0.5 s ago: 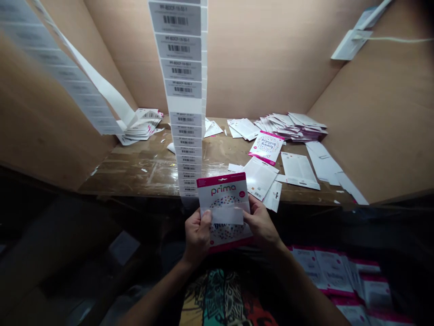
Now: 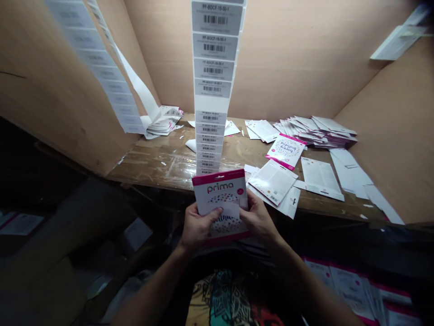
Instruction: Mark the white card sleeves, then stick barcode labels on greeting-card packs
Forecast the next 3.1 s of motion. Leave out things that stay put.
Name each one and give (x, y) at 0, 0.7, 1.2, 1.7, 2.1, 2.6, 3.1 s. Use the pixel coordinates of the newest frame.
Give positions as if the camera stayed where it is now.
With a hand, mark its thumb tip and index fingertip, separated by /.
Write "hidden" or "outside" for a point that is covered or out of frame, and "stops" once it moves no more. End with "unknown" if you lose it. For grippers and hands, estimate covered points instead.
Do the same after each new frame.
pink and white Prima birthday card pack: (221, 206) (203, 148) (205, 132) (201, 135) (221, 149) (238, 154) (364, 181)
long strip of barcode labels: (212, 104) (200, 90) (201, 83) (197, 84) (217, 87) (217, 87) hidden
small white label sticker: (227, 210) (208, 150) (209, 133) (205, 135) hidden hidden hidden
small barcode sticker: hidden hidden (225, 210) (236, 209) (228, 155) hidden hidden
left hand: (219, 205)/(214, 200) (209, 151)/(204, 147) (209, 133)/(202, 128) (205, 135)/(199, 132) (224, 151)/(218, 144) (227, 154)/(221, 148) unknown
right hand: (234, 202)/(231, 189) (212, 208)/(211, 204) (229, 211)/(228, 208) (248, 213)/(244, 215) (237, 153)/(240, 154) (262, 152)/(262, 154) (363, 171)/(373, 165)

